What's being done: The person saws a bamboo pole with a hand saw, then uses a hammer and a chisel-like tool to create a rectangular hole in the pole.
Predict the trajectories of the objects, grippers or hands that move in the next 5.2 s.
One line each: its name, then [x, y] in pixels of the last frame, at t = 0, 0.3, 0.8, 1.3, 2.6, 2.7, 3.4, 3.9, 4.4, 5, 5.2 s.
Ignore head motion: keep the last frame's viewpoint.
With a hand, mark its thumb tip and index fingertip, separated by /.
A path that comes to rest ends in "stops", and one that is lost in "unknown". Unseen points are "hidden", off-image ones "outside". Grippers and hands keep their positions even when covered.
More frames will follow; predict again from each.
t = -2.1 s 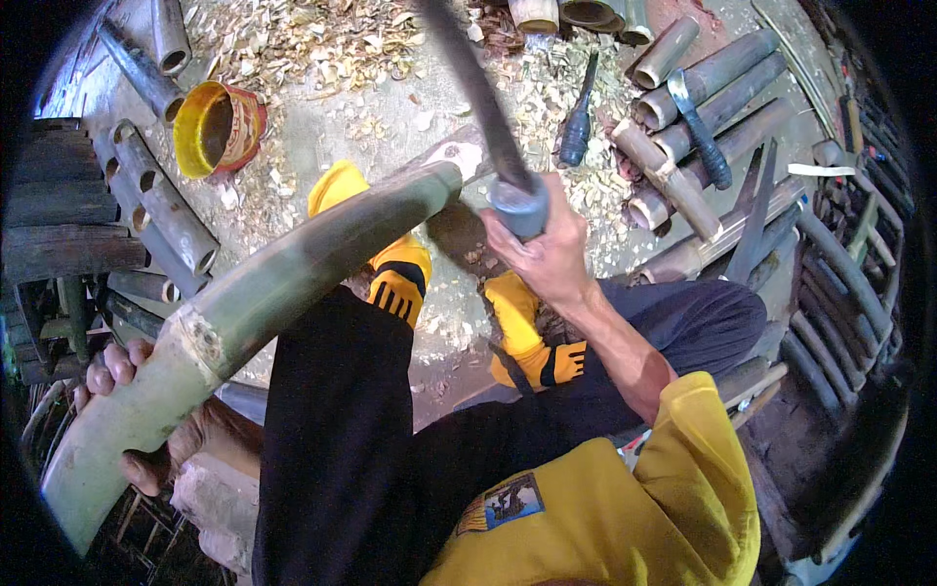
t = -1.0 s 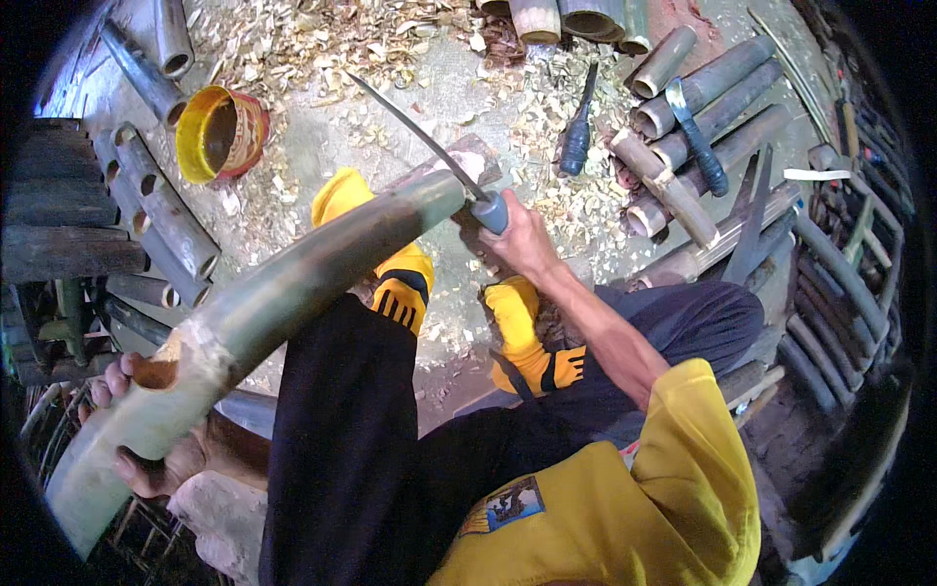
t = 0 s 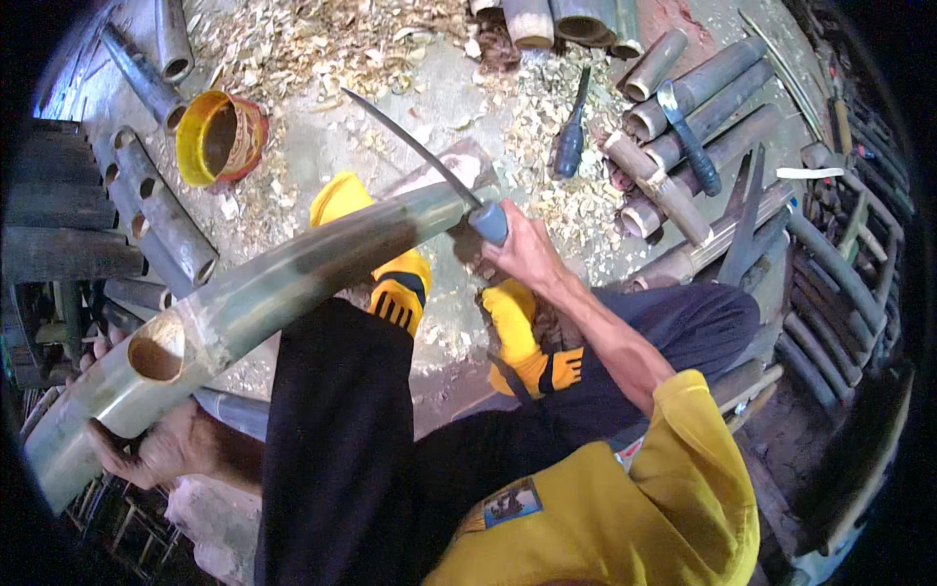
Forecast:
machete with blue handle: [429, 158] [498, 156] [446, 162] [446, 163] [437, 167] [422, 178] [410, 186] [450, 153] [773, 70] [716, 106] [729, 109]
green bamboo pole with round hole: [246, 305] [248, 303] [248, 317] [247, 310] [237, 267] [223, 253] [190, 254] [180, 187] [187, 191] stops
left hand: [90, 432]/[72, 363] [92, 427]/[82, 371] [110, 475]/[73, 397] [89, 437]/[75, 374] [182, 298]/[203, 234] [228, 306]/[248, 245] [213, 269]/[227, 263] [269, 285]/[258, 270] [333, 273]/[329, 256] [224, 387]/[222, 365] [221, 338]/[214, 309]
right hand: [488, 241]/[496, 212] [475, 227]/[498, 200] [484, 232]/[497, 206] [493, 235]/[500, 211] [503, 316]/[494, 252] [450, 314]/[438, 248] [321, 300]/[300, 250] [479, 232]/[504, 194] [763, 141]/[776, 125] [713, 153]/[727, 142] [738, 153]/[756, 144]

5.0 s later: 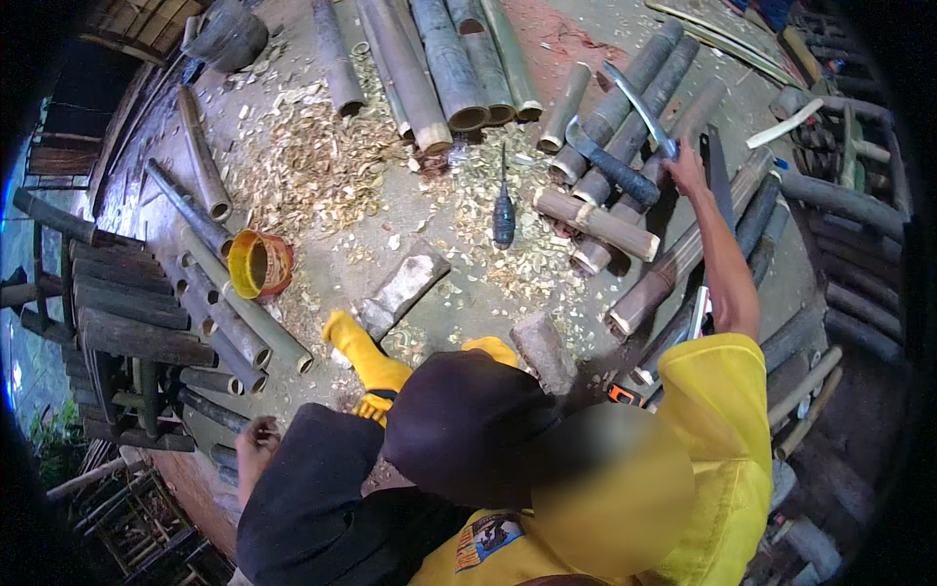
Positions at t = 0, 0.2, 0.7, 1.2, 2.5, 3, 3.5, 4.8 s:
machete with blue handle: [644, 114] [646, 110] [641, 125] [641, 125] [634, 113] [614, 151] [393, 233] [404, 226]
gray-brown bamboo pole: [406, 70] [406, 70] [416, 66] [394, 120] [166, 359] [246, 310] [265, 297] [267, 301]
worn whitish wooden block: [395, 296] [395, 296] [386, 280] [367, 281] [379, 228] stops
left hand: [272, 438]/[271, 422] [267, 397]/[263, 379] [384, 318]/[369, 273] [375, 287]/[369, 270] [86, 400]/[98, 385] [192, 301]/[193, 303] [191, 287]/[194, 282] [193, 310]/[198, 282]
right hand: [665, 161]/[676, 142] [680, 147]/[692, 126] [429, 148]/[456, 124] [404, 204]/[398, 216] [655, 169]/[669, 149] [626, 172]/[627, 166] [439, 298]/[450, 276] [439, 287]/[456, 266]

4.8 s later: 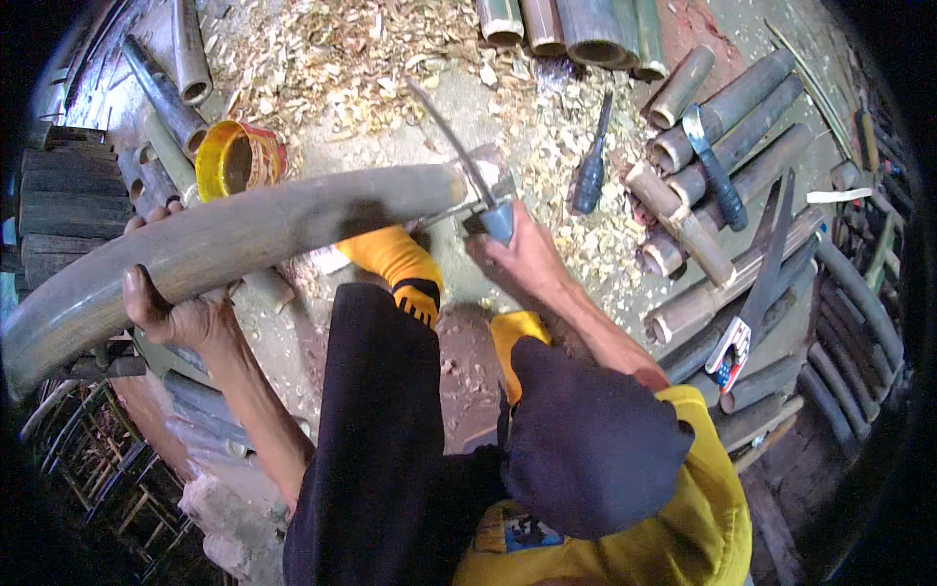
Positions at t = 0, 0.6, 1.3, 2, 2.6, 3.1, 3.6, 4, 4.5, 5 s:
machete with blue handle: [463, 155] [548, 127] [456, 145] [503, 132] [462, 146] [451, 147] [451, 151] [457, 137] [447, 140] [445, 143]
gray-brown bamboo pole: [242, 234] [239, 254] [231, 259] [242, 265] [239, 255] [235, 264] [230, 258] [241, 258] [239, 273] [242, 286]
left hand: [129, 274]/[139, 217] [139, 312]/[117, 249] [134, 335]/[105, 262] [149, 362]/[108, 259] [105, 329]/[105, 252] [122, 360]/[86, 280] [97, 336]/[105, 256] [109, 385]/[83, 308] [137, 428]/[80, 315] [155, 462]/[77, 327]
right hand: [485, 241]/[506, 217] [483, 239]/[508, 200] [472, 244]/[491, 223] [475, 242]/[491, 206] [482, 229]/[503, 199] [483, 228]/[501, 199] [488, 241]/[504, 214] [488, 222]/[503, 199] [490, 231]/[500, 203] [487, 231]/[500, 205]

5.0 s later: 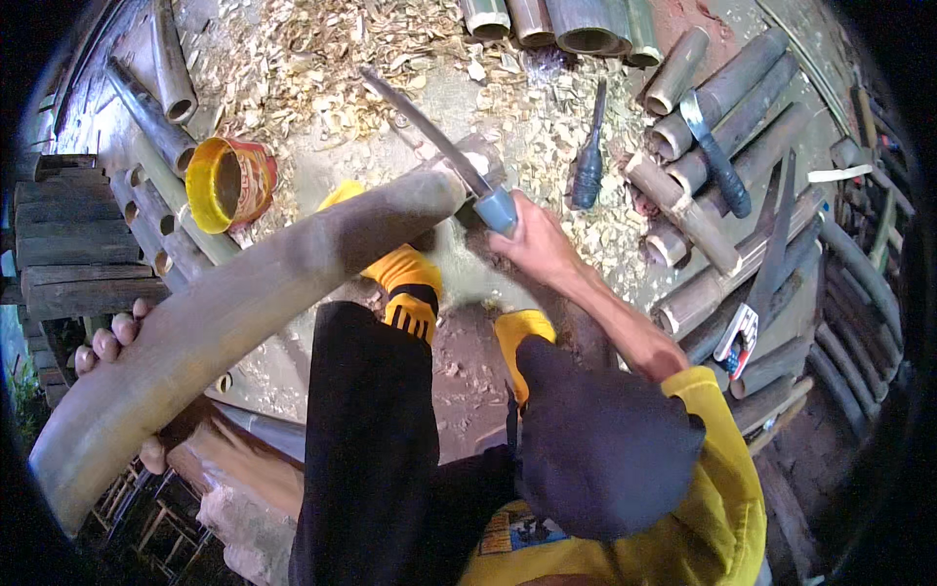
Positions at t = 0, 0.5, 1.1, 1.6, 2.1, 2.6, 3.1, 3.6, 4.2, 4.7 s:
machete with blue handle: [444, 145] [436, 142] [540, 108] [441, 154] [452, 149] [447, 142] [438, 149] [446, 155] [640, 194] [740, 131]
gray-brown bamboo pole: [242, 305] [224, 295] [239, 304] [240, 301] [239, 298] [242, 311] [233, 286] [241, 303] [252, 275] [176, 240]
left hand: [167, 486]/[79, 359] [89, 392]/[87, 312] [118, 445]/[78, 372] [111, 442]/[81, 353] [117, 460]/[74, 378] [159, 493]/[75, 385] [126, 469]/[81, 371] [111, 456]/[78, 378] [122, 430]/[90, 339] [57, 409]/[59, 330]
right hand: [492, 232]/[504, 204] [497, 231]/[508, 200] [489, 223]/[509, 186] [492, 237]/[505, 213] [496, 222]/[507, 192] [506, 232]/[512, 203] [492, 241]/[502, 215] [497, 234]/[507, 210] [621, 227]/[643, 199] [740, 187]/[754, 182]

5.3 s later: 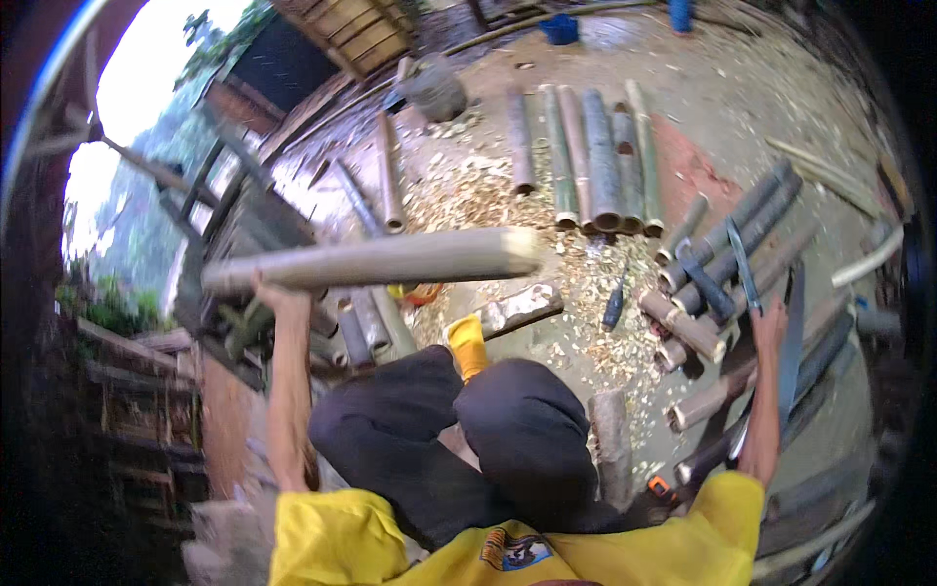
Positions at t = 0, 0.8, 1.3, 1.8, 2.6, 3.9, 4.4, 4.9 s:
machete with blue handle: [742, 268] [733, 278] [733, 278] [733, 278] [733, 278] [758, 279] [759, 257] [549, 299]
gray-brown bamboo pole: [373, 261] [483, 275] [547, 282] [570, 267] [521, 319] [503, 307] [506, 303] [495, 296]
worn whitish wooden block: [505, 312] [519, 302] [527, 294] [538, 405] [533, 307] [525, 309] stops
left hand: [254, 265]/[282, 247] [471, 324]/[454, 300] [502, 327]/[493, 296] [501, 433]/[506, 410] [511, 350]/[490, 326] [531, 368]/[510, 358] [528, 366]/[518, 343] [543, 354]/[535, 333]
right hand: [757, 310]/[772, 290] [497, 367]/[518, 332] [539, 362]/[563, 337] [553, 341]/[581, 297] [536, 402]/[561, 381] [763, 335]/[775, 322] [742, 315]/[755, 317] [551, 352]/[568, 331]

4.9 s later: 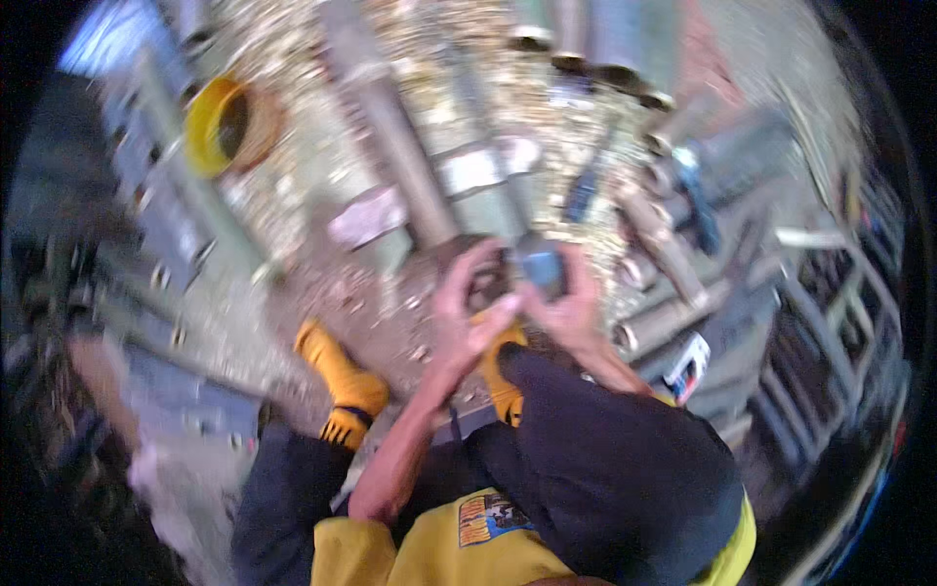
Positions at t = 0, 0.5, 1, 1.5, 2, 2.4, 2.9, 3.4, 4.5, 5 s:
machete with blue handle: [505, 183] [582, 217] [224, 187] [166, 262] [339, 226] [343, 224] [344, 224] [344, 223] [331, 237] [350, 250]
short wooden log mallet: [579, 348] [579, 348] [579, 348] [579, 348] [493, 195] [478, 204] [479, 206] [398, 122] [407, 191] [534, 207]
left hand: [509, 301]/[481, 247] [545, 327]/[530, 266] [252, 266]/[220, 260] [191, 263]/[169, 245] [295, 269]/[286, 270] [295, 256]/[279, 267] [296, 254]/[285, 261] [304, 249]/[293, 251] [301, 260]/[290, 261] [292, 293]/[281, 282]
right hand: [514, 287]/[538, 248] [570, 327]/[595, 288] [463, 293]/[460, 280] [520, 319]/[529, 297] [514, 267]/[553, 167] [509, 272]/[529, 170] [510, 275]/[531, 174] [469, 251]/[485, 123] [491, 252]/[473, 143] [542, 275]/[577, 203]

